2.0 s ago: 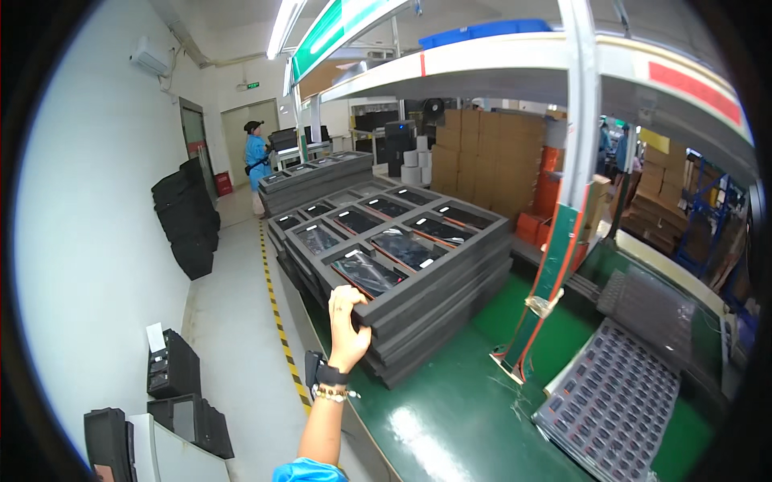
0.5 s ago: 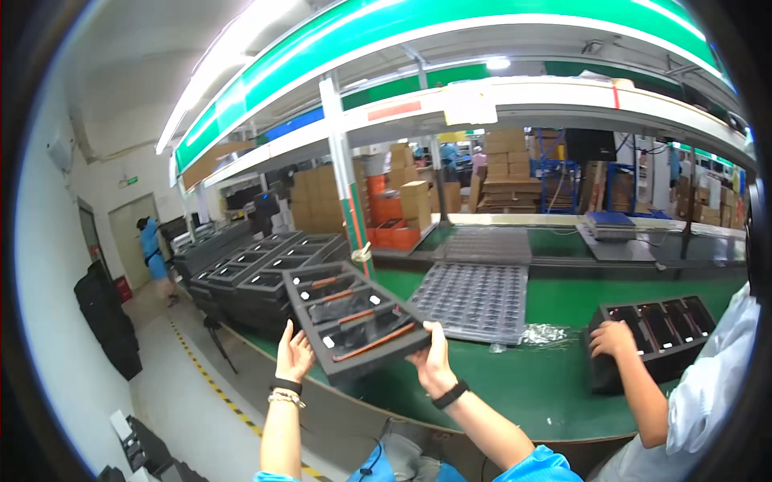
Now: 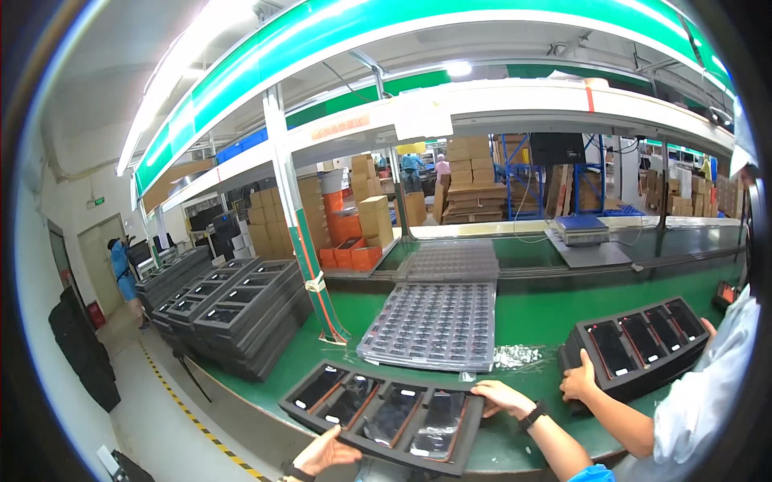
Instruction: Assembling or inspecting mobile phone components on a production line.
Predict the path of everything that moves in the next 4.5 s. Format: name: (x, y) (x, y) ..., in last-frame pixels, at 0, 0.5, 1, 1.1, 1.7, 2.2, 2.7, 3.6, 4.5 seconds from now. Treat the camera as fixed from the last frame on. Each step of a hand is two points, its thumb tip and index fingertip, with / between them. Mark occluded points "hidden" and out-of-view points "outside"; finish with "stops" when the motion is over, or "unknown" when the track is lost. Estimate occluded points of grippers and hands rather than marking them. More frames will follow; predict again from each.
stack of orange-edged phones: (316, 387) (332, 384) (326, 399) (324, 397) (361, 407) (364, 409) (373, 395) (369, 398) (404, 419)
left hand: (338, 429)/(348, 438) (327, 409)/(318, 395) (320, 402)/(314, 393) (323, 398)/(311, 386) (367, 412)/(353, 392) (372, 408)/(361, 396) (383, 397)/(372, 374) (382, 399)/(370, 375) (415, 423)/(421, 423)
right hand: (475, 387)/(472, 392) (494, 390)/(499, 386) (479, 398)/(489, 384) stops

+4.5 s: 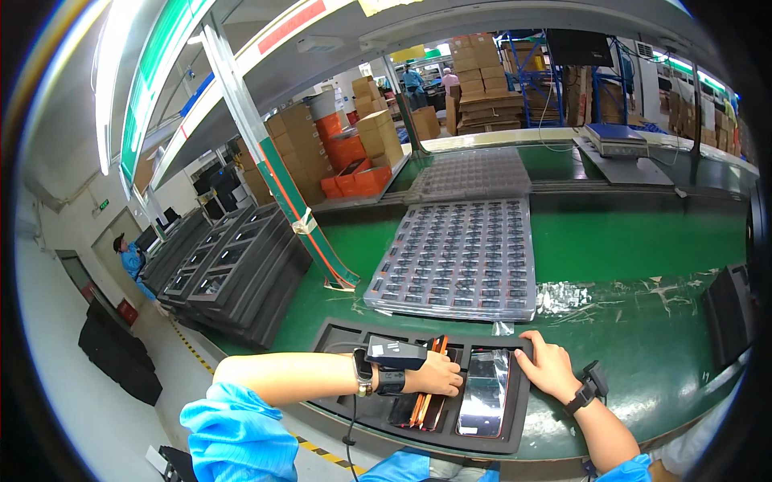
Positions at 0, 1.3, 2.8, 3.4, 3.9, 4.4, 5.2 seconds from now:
stack of orange-edged phones: (425, 386) (420, 369) (454, 384) (460, 373) (453, 376) stops
left hand: (438, 390)/(446, 389) (430, 373)/(431, 362) (441, 403)/(438, 380) (445, 391)/(461, 347) (437, 396)/(450, 359) stops
right hand: (519, 353)/(525, 336) (514, 354)/(521, 337) (524, 351)/(530, 332) (491, 351)/(491, 341) (521, 300)/(520, 290) (528, 286)/(529, 281) (526, 281)/(526, 276)

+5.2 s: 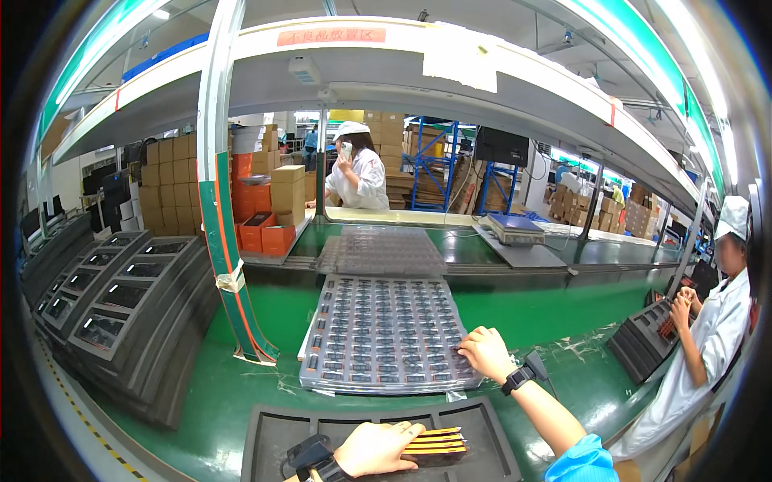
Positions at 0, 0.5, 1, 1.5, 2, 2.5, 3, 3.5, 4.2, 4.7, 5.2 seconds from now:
small phone side buttons: hidden (456, 341) (425, 372) (417, 406) (448, 422) (443, 429) (443, 429) hidden hidden (452, 427) (449, 429)
left hand: (417, 464)/(419, 429) (416, 466)/(420, 431) (420, 424)/(407, 394) (414, 420)/(420, 398) (409, 426)/(414, 412) (405, 427)/(404, 424) (411, 428)/(405, 423) (412, 427)/(406, 421) (417, 431)/(412, 420) stops
right hand: (462, 353)/(462, 349) (458, 344)/(458, 340) (433, 374)/(428, 369) (425, 418)/(416, 409) (454, 422)/(453, 412) (449, 432)/(447, 425) (450, 433)/(450, 424) (442, 450)/(447, 423) (421, 424)/(420, 417) (456, 427)/(459, 422) (455, 434)/(457, 431)

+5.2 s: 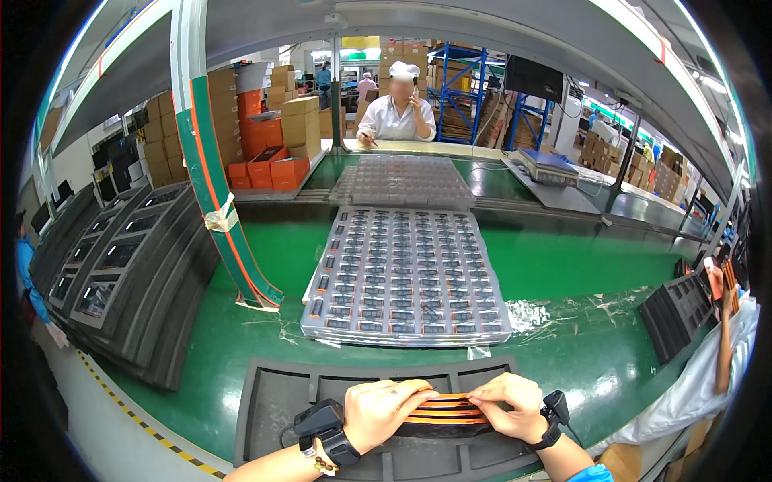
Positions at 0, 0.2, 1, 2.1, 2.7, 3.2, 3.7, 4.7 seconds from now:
small phone side buttons: (467, 396) (464, 397) hidden (473, 375) (482, 395) (412, 378) (417, 379) (485, 407)
left hand: (431, 395)/(426, 385) (430, 395)/(425, 385) (429, 390)/(424, 382) (412, 379)/(411, 370) (404, 378)/(401, 364) (411, 382)/(399, 379) (409, 383)/(399, 381) (434, 395)/(428, 366)
right hand: (473, 402)/(475, 400) (472, 402)/(475, 401) (468, 409)/(465, 400) (479, 386)/(469, 369) (489, 389)/(493, 393) (470, 408)/(473, 404) (460, 432)/(467, 414) (497, 407)/(510, 393)

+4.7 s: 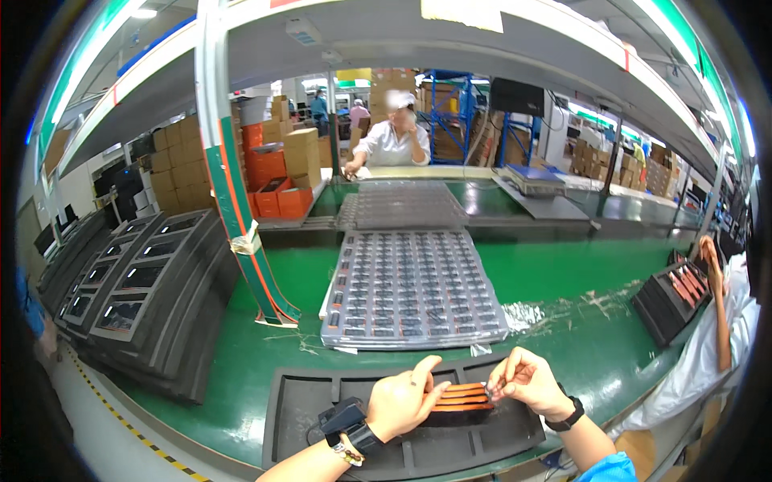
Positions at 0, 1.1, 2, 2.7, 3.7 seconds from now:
stack of orange-edged phones: (456, 399) (460, 397) (443, 387) (406, 416) (404, 422)
small phone side buttons: (490, 389) (475, 404) hidden hidden hidden
left hand: (444, 385)/(436, 359) (439, 386)/(435, 359) (426, 412)/(409, 375) (356, 404)/(357, 404) (287, 418)/(278, 405)
right hand: (500, 388)/(510, 376) (479, 408)/(484, 401) (501, 382)/(509, 356) (446, 392)/(440, 383) (492, 405)/(492, 385)

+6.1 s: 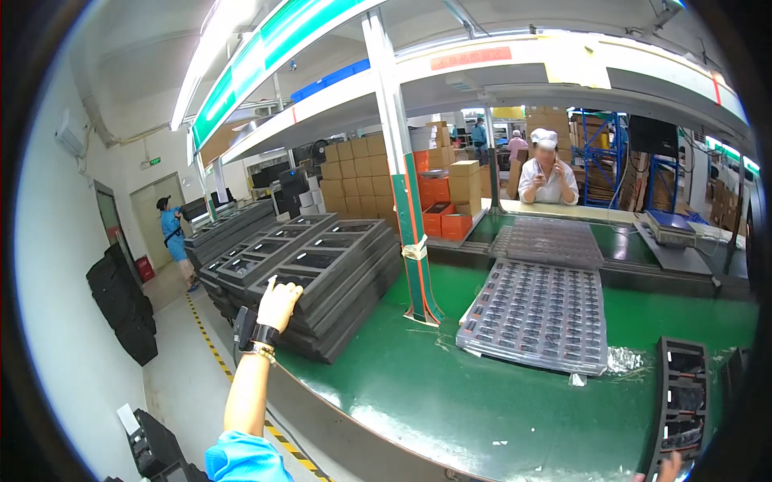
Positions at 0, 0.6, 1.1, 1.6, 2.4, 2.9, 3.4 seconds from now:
black foam tray: (315, 260) (391, 362) (472, 404) (524, 420) (516, 413) stops
orange-edged phone: (350, 229) (357, 291) (412, 363) (443, 392) (453, 370) (474, 407) (474, 405)
left hand: (291, 312)/(298, 294) (490, 423)/(487, 396) (553, 441)/(557, 414) (452, 405)/(441, 385) (453, 380)/(447, 348) (485, 409)/(470, 383) (489, 405)/(484, 399)
right hand: (625, 473)/(651, 454) (426, 461)/(427, 424) (549, 458)/(545, 448) (620, 431)/(631, 410) (622, 362)/(627, 354) (606, 369)/(608, 364) (607, 367)/(607, 363)

